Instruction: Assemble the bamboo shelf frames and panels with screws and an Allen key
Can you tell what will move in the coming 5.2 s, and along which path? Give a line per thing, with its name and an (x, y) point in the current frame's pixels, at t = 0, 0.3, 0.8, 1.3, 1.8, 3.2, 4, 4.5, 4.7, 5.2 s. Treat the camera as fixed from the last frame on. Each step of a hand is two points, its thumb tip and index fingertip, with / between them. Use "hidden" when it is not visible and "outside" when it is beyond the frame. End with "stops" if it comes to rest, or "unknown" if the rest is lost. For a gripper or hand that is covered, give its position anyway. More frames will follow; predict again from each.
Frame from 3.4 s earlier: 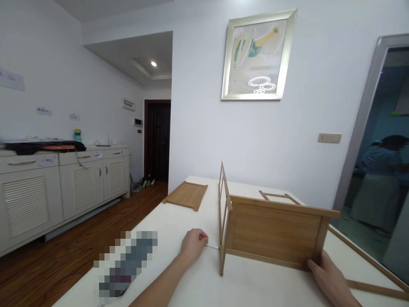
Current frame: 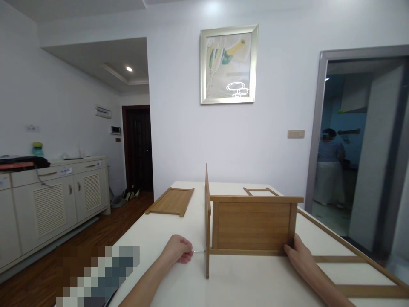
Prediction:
left hand: (195, 247)/(192, 247) (195, 246)/(192, 248) (196, 247)/(192, 247) (190, 253)/(193, 249) (188, 255)/(195, 250) (191, 247)/(194, 253) stops
right hand: (288, 244)/(285, 234) (287, 244)/(285, 234) (287, 244)/(285, 234) (287, 244)/(285, 234) (288, 244)/(284, 232) (287, 244)/(284, 233) (287, 244)/(284, 233) (287, 242)/(287, 233) (292, 234)/(298, 225) (224, 261)/(214, 252)

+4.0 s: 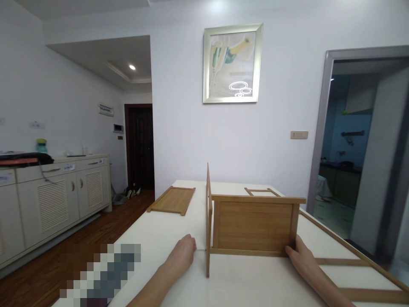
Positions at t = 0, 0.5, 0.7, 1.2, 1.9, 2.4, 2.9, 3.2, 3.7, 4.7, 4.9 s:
right hand: (288, 245)/(285, 234) (288, 243)/(289, 234) (294, 235)/(300, 226) (225, 260)/(215, 251) (220, 252)/(212, 250) stops

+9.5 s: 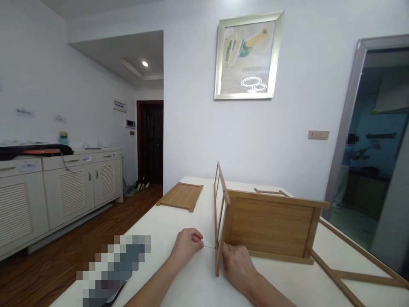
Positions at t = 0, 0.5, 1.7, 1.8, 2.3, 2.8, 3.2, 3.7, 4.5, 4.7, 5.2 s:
left hand: (201, 243)/(202, 238) (205, 242)/(202, 244) (207, 243)/(202, 251) stops

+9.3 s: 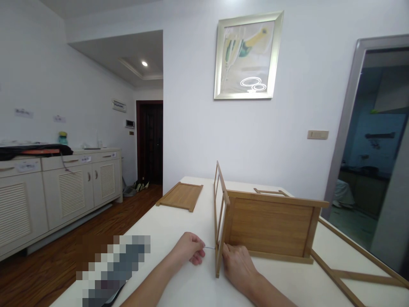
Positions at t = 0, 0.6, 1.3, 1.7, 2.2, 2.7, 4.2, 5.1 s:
small silver Allen key: (209, 247) (209, 248) (209, 248) (209, 248) (209, 248) (209, 248) (207, 250) (206, 227)
left hand: (209, 243)/(204, 246) (208, 244)/(203, 249) (202, 245)/(203, 250) (203, 245)/(204, 249) (202, 245)/(205, 248) (202, 244)/(204, 248) (196, 246)/(200, 248) (202, 226)/(201, 232)

